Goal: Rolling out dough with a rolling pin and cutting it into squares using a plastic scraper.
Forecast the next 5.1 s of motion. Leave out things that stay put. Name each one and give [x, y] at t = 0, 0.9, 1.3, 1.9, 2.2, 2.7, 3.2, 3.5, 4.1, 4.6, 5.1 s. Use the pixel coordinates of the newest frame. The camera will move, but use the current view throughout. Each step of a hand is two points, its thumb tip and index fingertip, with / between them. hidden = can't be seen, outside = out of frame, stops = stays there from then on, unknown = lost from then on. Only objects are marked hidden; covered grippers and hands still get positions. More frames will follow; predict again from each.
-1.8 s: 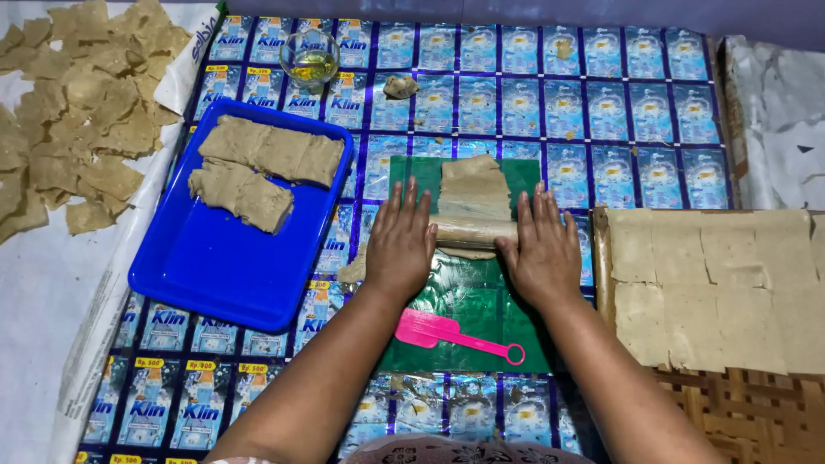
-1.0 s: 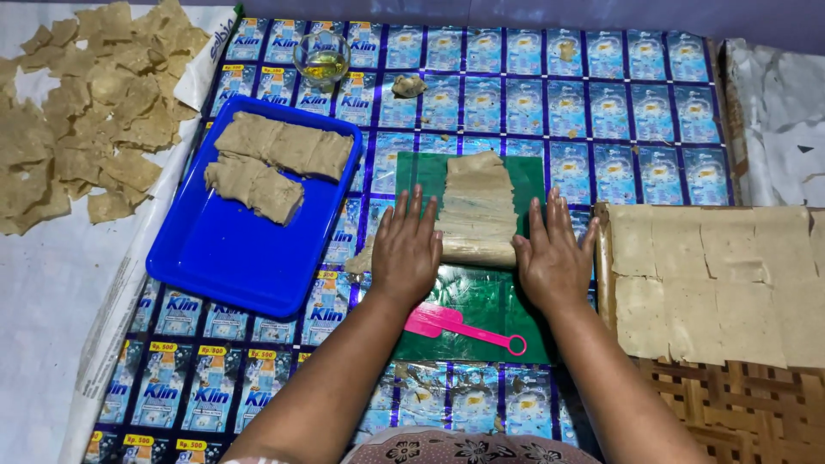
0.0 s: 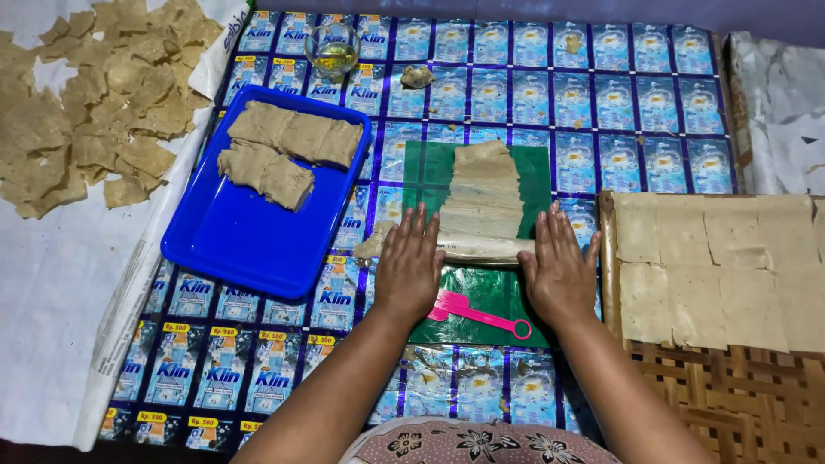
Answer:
wooden rolling pin: [480, 249] [477, 243] [483, 205] [476, 235] [476, 228] [481, 184] [478, 209] [480, 235] [481, 257] [483, 242] [485, 230]
left hand: [443, 251]/[433, 213] [444, 238]/[433, 201] [446, 153]/[431, 125] [441, 237]/[435, 199] [443, 225]/[437, 190] [445, 128]/[428, 92] [445, 194]/[438, 162] [442, 256]/[438, 218] [444, 263]/[445, 229] [454, 219]/[446, 190] [458, 205]/[446, 172]
right hand: [524, 252]/[543, 214] [518, 240]/[544, 205] [526, 153]/[535, 131] [514, 238]/[530, 201] [512, 234]/[535, 195] [521, 129]/[535, 97] [512, 194]/[524, 158] [517, 251]/[531, 211] [526, 286]/[525, 244] [523, 228]/[538, 193] [524, 208]/[539, 176]

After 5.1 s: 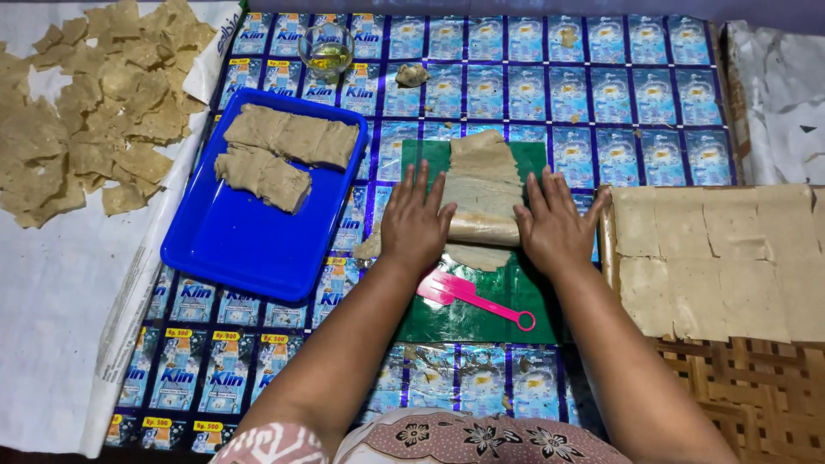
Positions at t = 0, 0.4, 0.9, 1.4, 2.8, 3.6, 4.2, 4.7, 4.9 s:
wooden rolling pin: [481, 229] [468, 258] [390, 197] [380, 200] [384, 192] stops
pink plastic scraper: [469, 298] [463, 306] [497, 321] [504, 317] [502, 207] [459, 290] [458, 250] [459, 200] [508, 183]
left hand: [453, 204]/[440, 171] [436, 275]/[433, 238] [392, 253]/[369, 232] [392, 258]/[364, 229] stops
right hand: [520, 207]/[534, 175] [465, 323]/[477, 296] [510, 342]/[514, 327] [505, 318]/[520, 312] [506, 213]/[519, 209] [466, 299]/[481, 293] [467, 257]/[482, 253] [468, 210]/[481, 207] [520, 197]/[530, 190]

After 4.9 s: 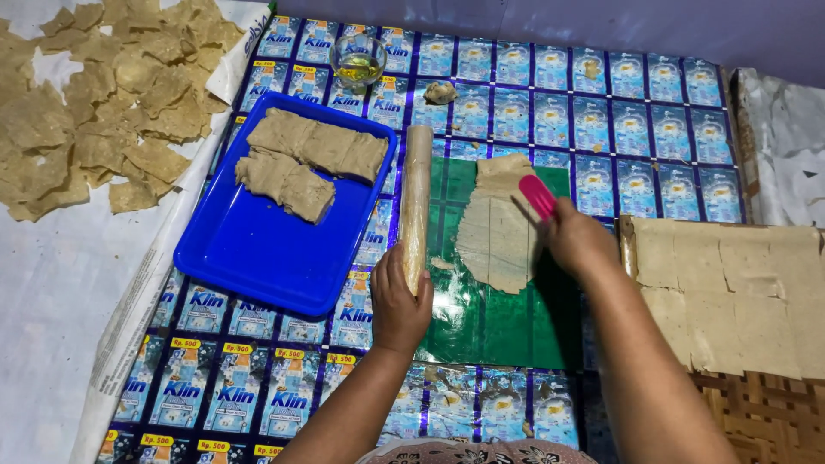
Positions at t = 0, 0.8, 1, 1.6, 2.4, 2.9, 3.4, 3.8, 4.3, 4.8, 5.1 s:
pink plastic scraper: [548, 209] [563, 212] [536, 209] [573, 274] [519, 276] [531, 310] [559, 301] [569, 199] [562, 206] [525, 209] [526, 194]
right hand: [548, 220]/[556, 214] [562, 215]/[565, 215] [531, 217]/[539, 212] [579, 281]/[577, 272] [520, 284]/[525, 280] [536, 320]/[541, 322] [568, 316]/[551, 289] [577, 200]/[567, 196] [581, 214]/[581, 209] [528, 214]/[534, 205] [528, 199]/[533, 192]

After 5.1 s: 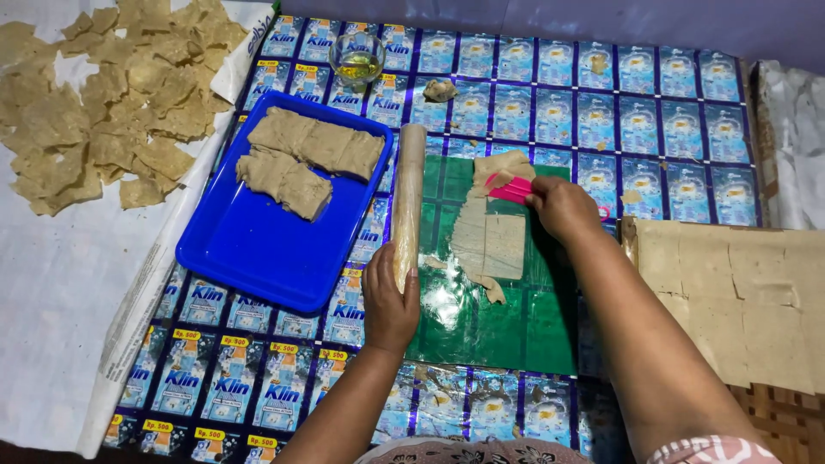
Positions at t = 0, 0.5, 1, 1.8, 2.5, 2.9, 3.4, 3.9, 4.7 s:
wooden rolling pin: [407, 208] [409, 210] [420, 218] stops
pink plastic scraper: [530, 193] [544, 179] [556, 239] [564, 281] [556, 292] [574, 298] [564, 296] stops
cut dough square: [504, 246] [504, 246] [504, 246] [492, 266] [554, 354] [684, 450] outside outside outside
left hand: [415, 272]/[391, 245] [414, 273]/[392, 245] [445, 289]/[440, 260] [449, 236]/[481, 244] [535, 289]/[545, 320] [645, 387]/[641, 367] [694, 439]/[703, 388] [702, 453]/[712, 392] [708, 448]/[714, 389]
right hand: [527, 198]/[533, 191] [550, 196]/[542, 165] [563, 244]/[572, 255] [573, 307]/[577, 280] [622, 353]/[578, 348] [753, 461]/[702, 436] outside outside outside

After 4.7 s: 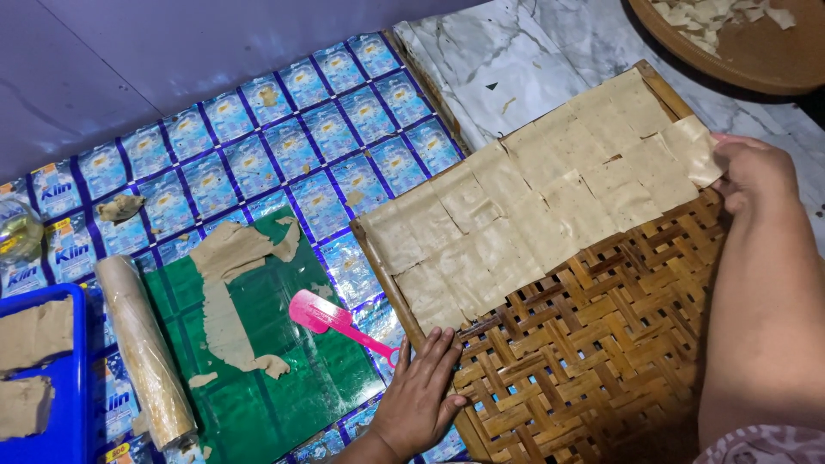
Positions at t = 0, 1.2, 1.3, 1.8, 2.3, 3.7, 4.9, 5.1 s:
wooden rolling pin: [144, 351] [144, 351] [144, 351] [144, 351] [160, 350] [139, 331] stops
pink plastic scraper: [339, 324] [332, 318] [335, 326] [309, 367] [265, 322] [281, 261] [228, 278] [229, 278]
rolled dough sheet: [227, 275] [227, 275] [227, 275] [251, 274] [260, 253] [280, 273] stops
left hand: [467, 397]/[454, 343] [265, 424]/[257, 404] [250, 433]/[234, 407] [257, 434]/[225, 399] [250, 436]/[213, 402] [231, 307]/[223, 280] [256, 295]/[241, 271] [234, 297]/[232, 261]
right hand: [724, 150]/[716, 145] [353, 349]/[333, 329] [355, 354]/[335, 333] [312, 379]/[300, 362] [270, 332]/[266, 316] [301, 266]/[287, 257] [245, 293]/[248, 263] [252, 290]/[255, 270]

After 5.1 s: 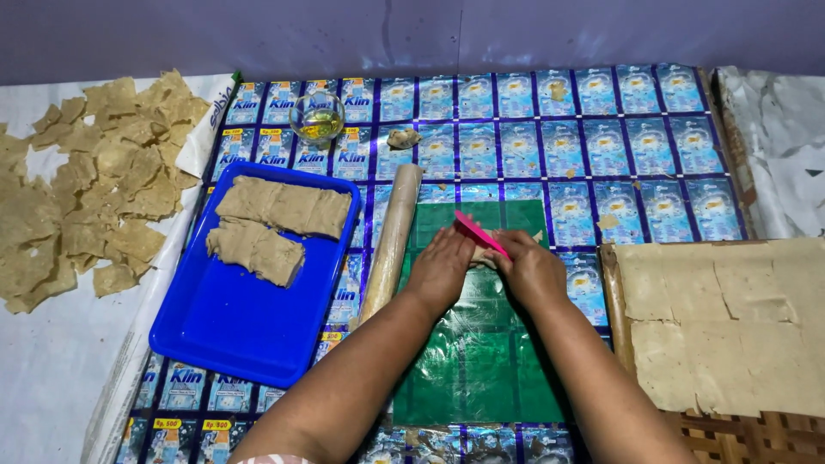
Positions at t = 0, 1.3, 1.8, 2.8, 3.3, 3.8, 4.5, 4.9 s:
wooden rolling pin: [391, 245] [478, 249] [479, 252] [474, 259] [461, 266] [469, 248] [462, 263] [477, 258]
pink plastic scraper: [490, 241] [452, 395] stops
rolled dough sheet: [481, 255] [479, 271] [478, 271] [474, 243] [462, 252] [470, 267] [472, 242] [478, 256]
left hand: [463, 256]/[476, 226] [453, 272]/[456, 235] [441, 236]/[433, 241] [446, 250]/[427, 222] [433, 260]/[418, 234] [432, 228]/[419, 193] [438, 253]/[433, 223] [454, 239]/[446, 216]
right hand: [485, 258]/[490, 241] [513, 220]/[524, 233] [513, 224]/[523, 235] [498, 243]/[525, 204] [489, 256]/[515, 221] [488, 213]/[503, 175] [485, 295]/[494, 253] [499, 238]/[516, 209]

